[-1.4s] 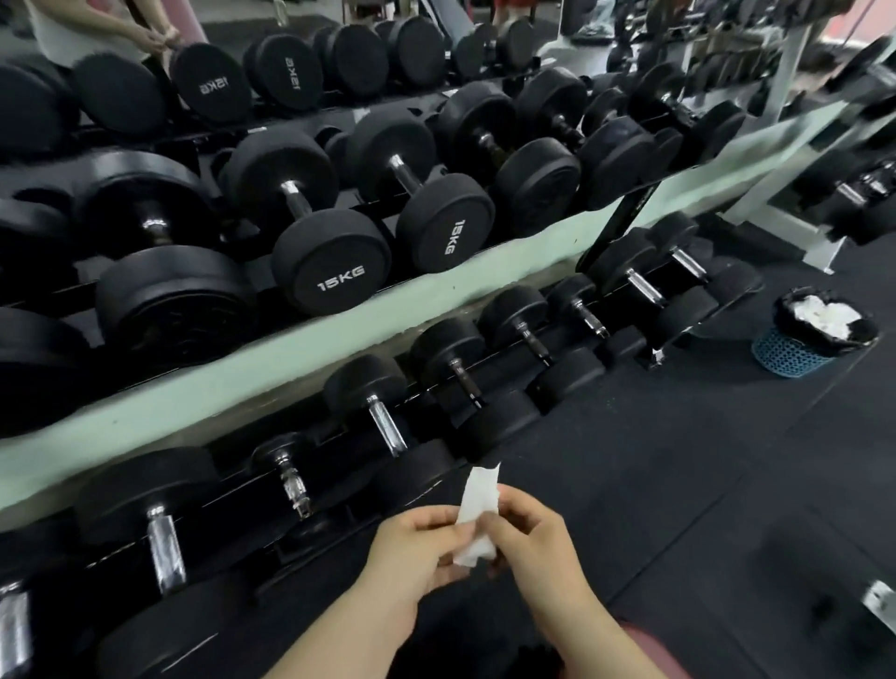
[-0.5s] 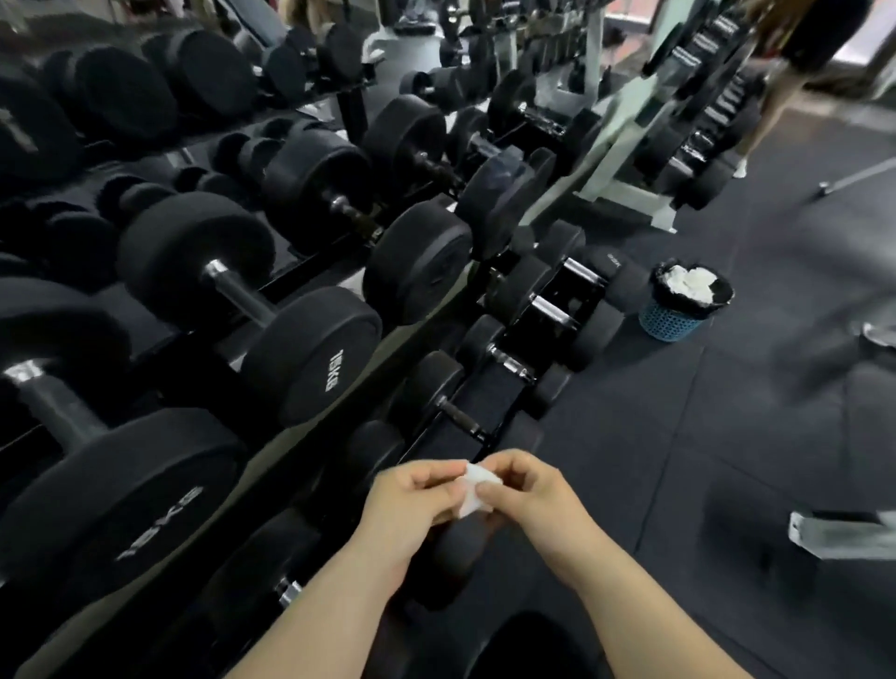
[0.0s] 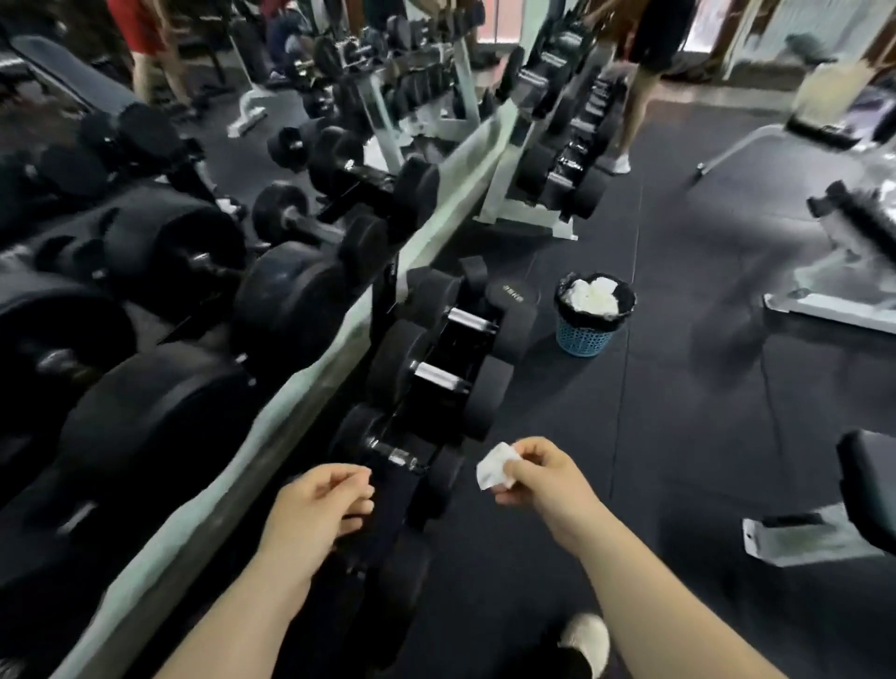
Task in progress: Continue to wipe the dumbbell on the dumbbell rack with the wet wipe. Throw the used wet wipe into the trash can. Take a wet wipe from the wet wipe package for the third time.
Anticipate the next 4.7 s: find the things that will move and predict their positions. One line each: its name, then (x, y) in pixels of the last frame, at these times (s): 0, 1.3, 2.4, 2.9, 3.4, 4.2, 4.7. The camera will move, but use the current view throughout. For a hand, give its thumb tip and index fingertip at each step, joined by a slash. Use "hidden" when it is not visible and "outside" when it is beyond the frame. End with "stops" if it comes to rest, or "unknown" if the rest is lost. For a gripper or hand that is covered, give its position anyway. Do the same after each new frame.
left hand: (363, 470)/(375, 468) (589, 203)/(597, 195) (812, 310)/(823, 309) outside outside outside outside
right hand: (499, 468)/(505, 464) (640, 236)/(640, 232) outside outside outside outside outside

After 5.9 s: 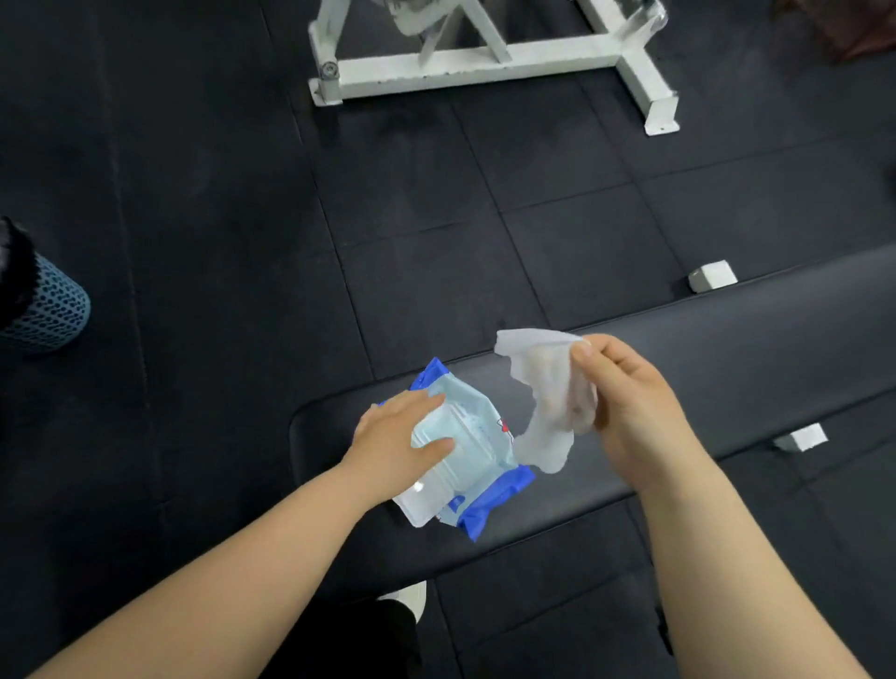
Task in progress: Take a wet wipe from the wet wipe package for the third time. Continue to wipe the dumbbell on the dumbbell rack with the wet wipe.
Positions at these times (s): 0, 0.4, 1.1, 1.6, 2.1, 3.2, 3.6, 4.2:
white wet wipe: (550, 392) (241, 434) hidden hidden hidden hidden hidden hidden
left hand: (451, 434)/(441, 379) (228, 398)/(200, 398) unknown
right hand: (564, 348)/(561, 369) (229, 269)/(226, 357) unknown

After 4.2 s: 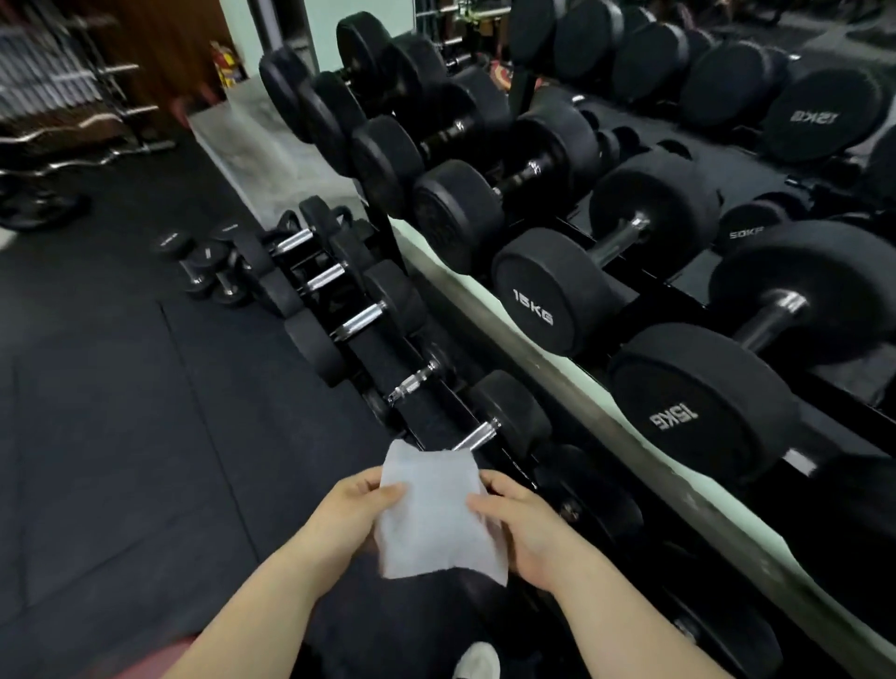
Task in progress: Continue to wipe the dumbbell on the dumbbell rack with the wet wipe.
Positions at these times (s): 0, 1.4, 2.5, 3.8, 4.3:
white wet wipe: (438, 514) (334, 282) (367, 308) (354, 274) (329, 253)
left hand: (407, 484)/(429, 486) (362, 252)/(373, 253) (354, 272)/(372, 281) (375, 243)/(362, 271) (340, 237)/(325, 233)
right hand: (462, 502)/(452, 484) (353, 281)/(346, 268) (401, 327)/(384, 306) (334, 258)/(336, 260) (324, 259)/(357, 260)

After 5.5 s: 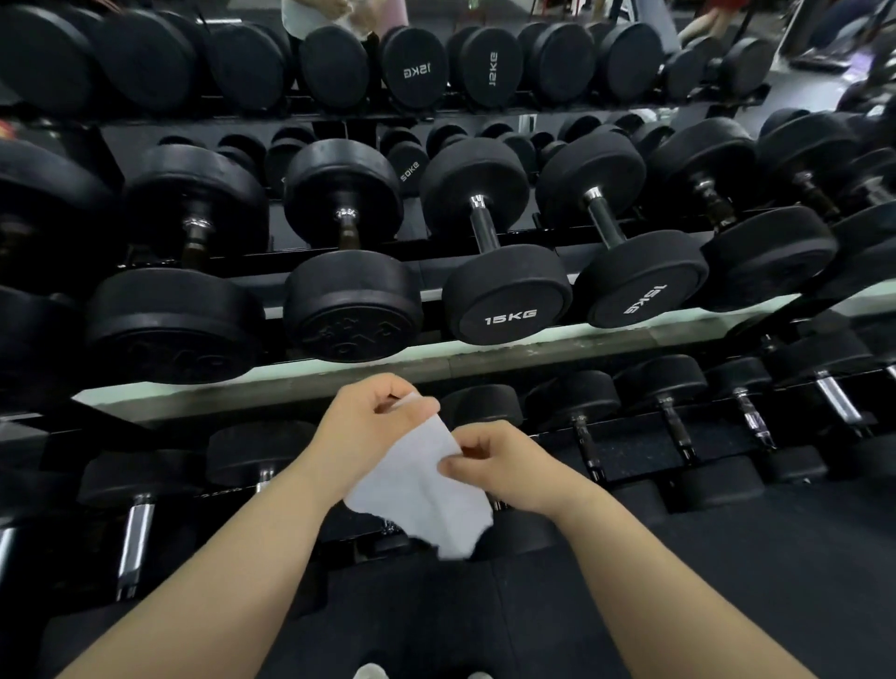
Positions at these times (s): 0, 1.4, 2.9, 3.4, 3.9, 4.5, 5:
white wet wipe: (421, 483) (509, 490) (482, 454) (476, 446) (479, 451) (501, 476) (501, 479)
left hand: (431, 392)/(429, 408) (465, 467)/(475, 469) (483, 525)/(487, 515) (481, 525)/(486, 510) (486, 525)/(478, 525) (483, 526)/(478, 524) (479, 528)/(486, 512)
right hand: (434, 462)/(440, 483) (528, 454)/(523, 456) (483, 447)/(479, 438) (482, 454)/(488, 461) (481, 452)/(481, 451) (503, 474)/(496, 472) (504, 479)/(496, 477)

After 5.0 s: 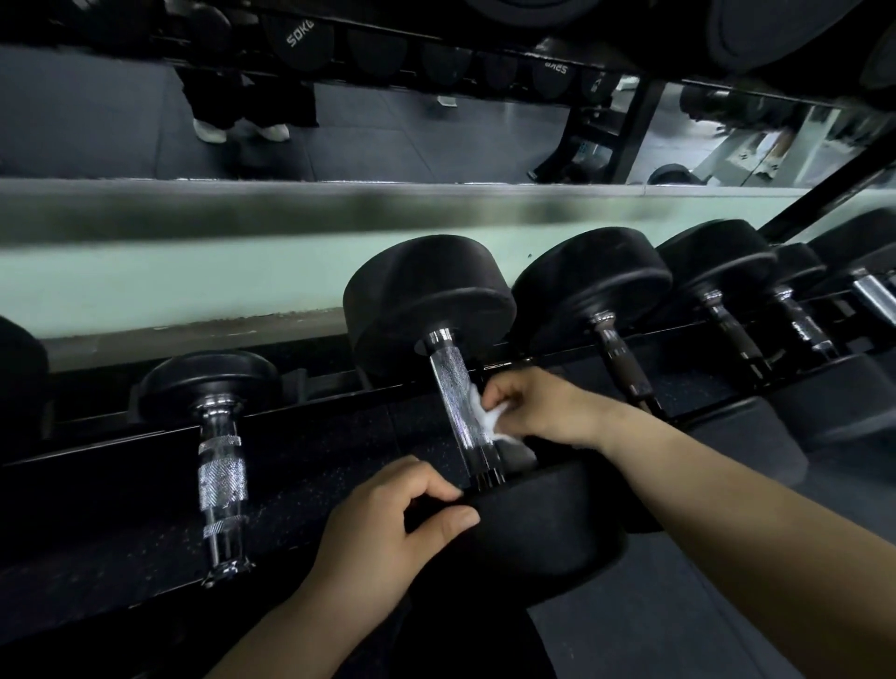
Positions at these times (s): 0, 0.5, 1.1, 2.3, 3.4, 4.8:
white wet wipe: (493, 421) (484, 381) (391, 429) (451, 376) (472, 436) (702, 248)
left hand: (481, 527)/(490, 482) (479, 377)/(473, 297) (398, 392)/(388, 398) (440, 373)/(446, 363) (438, 425)/(454, 406) (571, 222)/(640, 213)
right hand: (496, 423)/(487, 415) (480, 376)/(489, 359) (540, 408)/(532, 424) (536, 422)/(529, 448) (548, 419)/(549, 454) outside/(732, 281)

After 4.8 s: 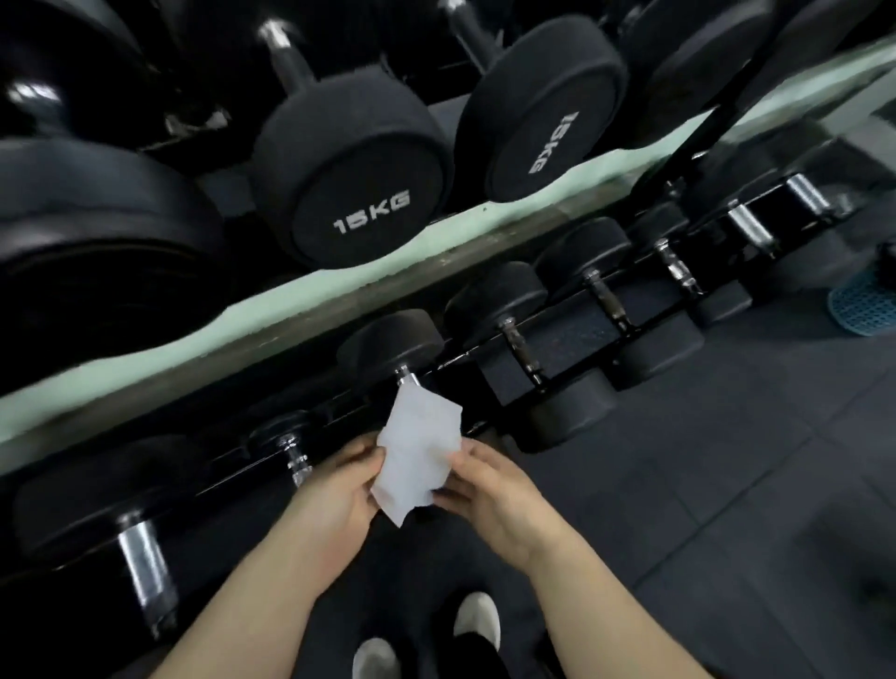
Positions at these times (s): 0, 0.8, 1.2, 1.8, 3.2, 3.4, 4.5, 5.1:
white wet wipe: (417, 451) (636, 472) (666, 301) (612, 330) (514, 351) (521, 365) (543, 372) (542, 356)
left hand: (385, 447)/(410, 428) (497, 453)/(519, 461) (544, 354)/(556, 346) (577, 389)/(536, 388) (582, 387)/(558, 386) (581, 388)/(555, 386) (575, 389)/(557, 386) (527, 358)/(531, 357)
right hand: (443, 456)/(430, 453) (633, 465)/(626, 456) (672, 288)/(662, 297) (612, 326)/(619, 323) (522, 347)/(513, 353) (530, 360)/(520, 370) (540, 376)/(551, 376) (546, 346)/(540, 341)

